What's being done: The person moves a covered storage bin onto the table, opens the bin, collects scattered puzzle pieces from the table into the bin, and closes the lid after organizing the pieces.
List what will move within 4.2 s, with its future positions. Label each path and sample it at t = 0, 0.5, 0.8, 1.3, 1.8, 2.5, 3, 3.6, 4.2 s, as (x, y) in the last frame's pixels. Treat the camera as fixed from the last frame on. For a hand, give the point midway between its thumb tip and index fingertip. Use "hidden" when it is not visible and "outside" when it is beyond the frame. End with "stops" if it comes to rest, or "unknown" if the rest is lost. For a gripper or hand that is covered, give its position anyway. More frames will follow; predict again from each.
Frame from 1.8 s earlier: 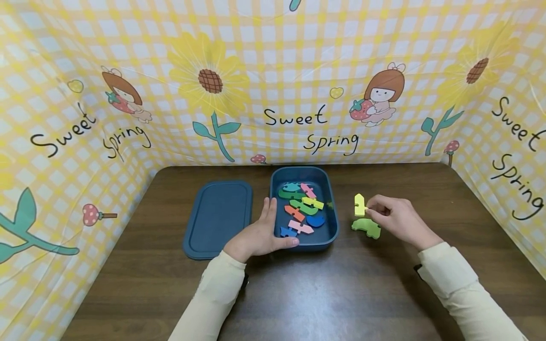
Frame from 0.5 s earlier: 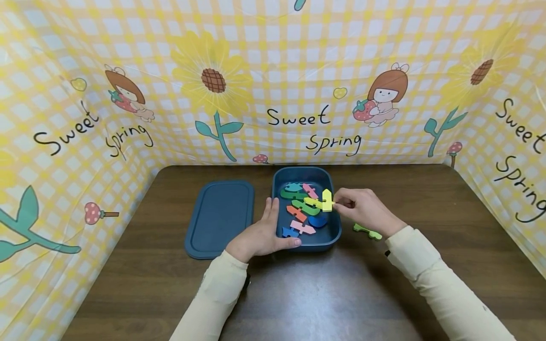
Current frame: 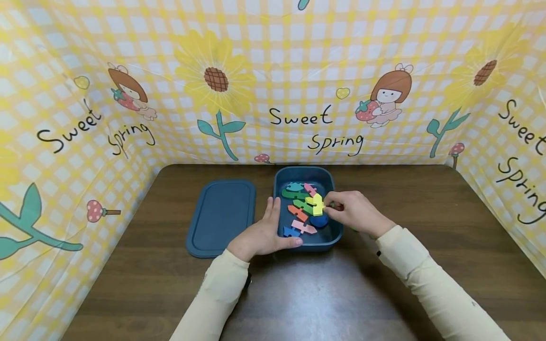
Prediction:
yellow arrow-shaped puzzle piece: (317, 205) (315, 212) (322, 220) (320, 236) stops
large light green puzzle piece: hidden hidden hidden hidden (369, 227) (371, 228) (372, 228) (370, 223) (364, 207)
right hand: (313, 210) (311, 217) (317, 223) (325, 227) (359, 223) (368, 233) (370, 233) (366, 219) (364, 207)

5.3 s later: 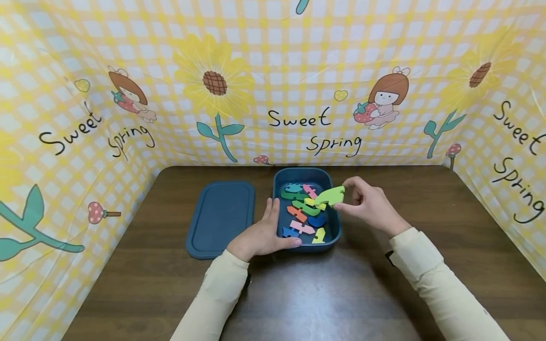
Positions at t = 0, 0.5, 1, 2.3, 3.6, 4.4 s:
large light green puzzle piece: (330, 196) (321, 191) (316, 187) (314, 215) stops
right hand: (329, 196) (319, 191) (314, 187) (318, 190) (284, 207) (206, 239)

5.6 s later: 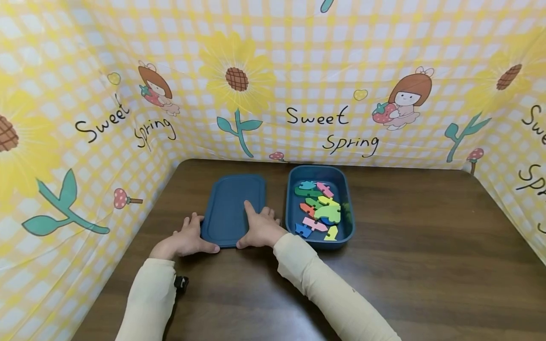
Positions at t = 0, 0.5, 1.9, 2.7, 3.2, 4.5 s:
dark blue bin lid: (234, 210) (231, 203) (286, 185) (318, 196) (319, 200) (318, 203)
left hand: (204, 230) (201, 226) (254, 205) unknown
right hand: (233, 220) (230, 216) (286, 197) (320, 208) (322, 213) (327, 194)

